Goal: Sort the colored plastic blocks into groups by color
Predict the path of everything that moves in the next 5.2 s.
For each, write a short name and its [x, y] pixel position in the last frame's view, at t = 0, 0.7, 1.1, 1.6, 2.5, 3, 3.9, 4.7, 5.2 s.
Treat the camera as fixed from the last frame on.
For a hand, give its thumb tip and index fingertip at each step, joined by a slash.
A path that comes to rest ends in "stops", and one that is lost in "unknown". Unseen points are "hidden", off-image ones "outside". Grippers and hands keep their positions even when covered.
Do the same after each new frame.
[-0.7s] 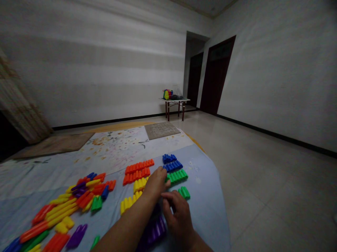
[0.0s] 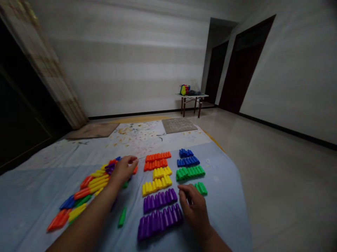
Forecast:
green double block: [126, 184] [123, 184] [126, 197] [125, 195] [189, 169] [181, 172] [179, 176] stops
left hand: [137, 160]/[137, 160] [123, 184]/[121, 180] [126, 194]/[126, 189] [125, 198]/[128, 188] [191, 174]/[188, 165] [181, 179]/[180, 167] unknown
right hand: [181, 194]/[177, 190] [181, 192]/[177, 189] [184, 193]/[181, 189] [209, 197]/[207, 192] [206, 196]/[202, 193] [204, 196]/[200, 193] [189, 182]/[187, 176] [165, 182]/[163, 173] [113, 235]/[113, 225]

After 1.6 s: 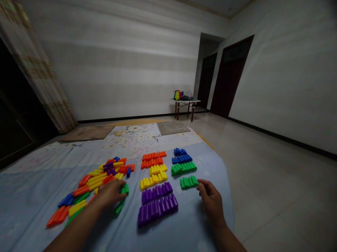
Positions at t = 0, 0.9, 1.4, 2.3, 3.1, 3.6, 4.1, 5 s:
green double block: [124, 190] [183, 165] [176, 168] [174, 170] stops
long green single block: [120, 207] [120, 207] [120, 207] [120, 207] [120, 207] [121, 210] [178, 169] [190, 164]
left hand: [124, 193]/[127, 184] [184, 169]/[182, 162] [176, 174]/[175, 164] unknown
right hand: [200, 184]/[198, 182] [197, 184]/[194, 183] [195, 185]/[193, 184] [183, 174]/[181, 169] [162, 176]/[159, 168] [114, 224]/[114, 215] [173, 174]/[168, 163] [195, 168]/[185, 161]

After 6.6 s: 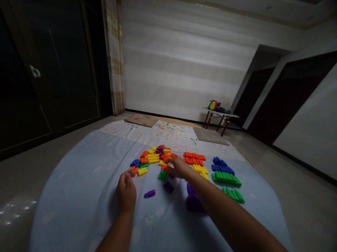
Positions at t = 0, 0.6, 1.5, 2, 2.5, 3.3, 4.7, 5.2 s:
green triple block: [164, 176] [164, 176] [164, 176] [167, 194] [170, 174] [230, 169] [229, 172] [225, 172]
long yellow triple block: [153, 158] [151, 160] hidden hidden hidden hidden [144, 172] [144, 172]
left hand: [129, 174]/[133, 170] [130, 174]/[133, 171] [141, 174]/[140, 170] [146, 175]/[146, 169] [160, 184]/[160, 175] [146, 173]/[145, 170] stops
right hand: [168, 169]/[165, 165] [156, 160]/[158, 153] [170, 187]/[171, 181] [169, 204]/[162, 184] [173, 184]/[166, 168] [230, 176]/[225, 161] [228, 175]/[224, 165] [223, 176]/[218, 166]

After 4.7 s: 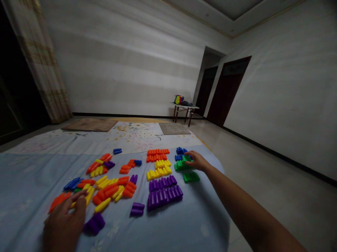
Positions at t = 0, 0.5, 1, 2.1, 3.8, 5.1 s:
orange triple block: [129, 190] [129, 190] [129, 190] [120, 207] hidden [164, 153]
purple double block: [137, 209] [137, 209] [137, 209] [137, 209] [137, 209] [123, 200]
left hand: [82, 197]/[84, 193] [84, 196]/[85, 193] [82, 198]/[85, 193] [78, 200]/[84, 194] [71, 200]/[75, 199] [70, 202]/[75, 197]
right hand: [187, 163]/[184, 155] [183, 166]/[179, 158] [181, 163]/[178, 155] [119, 217]/[114, 200] unknown

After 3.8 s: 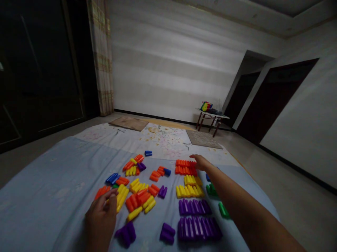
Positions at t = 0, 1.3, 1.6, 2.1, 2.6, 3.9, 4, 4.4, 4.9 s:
purple double block: [167, 234] [156, 211] [158, 216] [155, 218] [207, 201] hidden hidden hidden hidden
purple double block: [127, 235] [127, 235] [127, 235] [127, 235] [127, 235] [131, 229] [133, 228] [143, 231] [164, 215]

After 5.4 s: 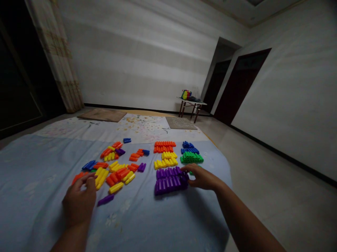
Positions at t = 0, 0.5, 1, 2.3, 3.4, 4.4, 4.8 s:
yellow double block: [128, 178] [128, 178] [128, 178] [136, 177] [159, 160] stops
left hand: [92, 179]/[95, 175] [91, 179]/[94, 175] [108, 178]/[110, 175] [137, 180]/[134, 174] [159, 164]/[158, 157] [162, 166]/[162, 157] [160, 165]/[158, 156]
right hand: [189, 183]/[180, 172] [184, 166]/[180, 159] [191, 161]/[188, 159] [188, 162]/[184, 160] [188, 160]/[184, 159] [193, 161]/[190, 158] [191, 160]/[187, 158]

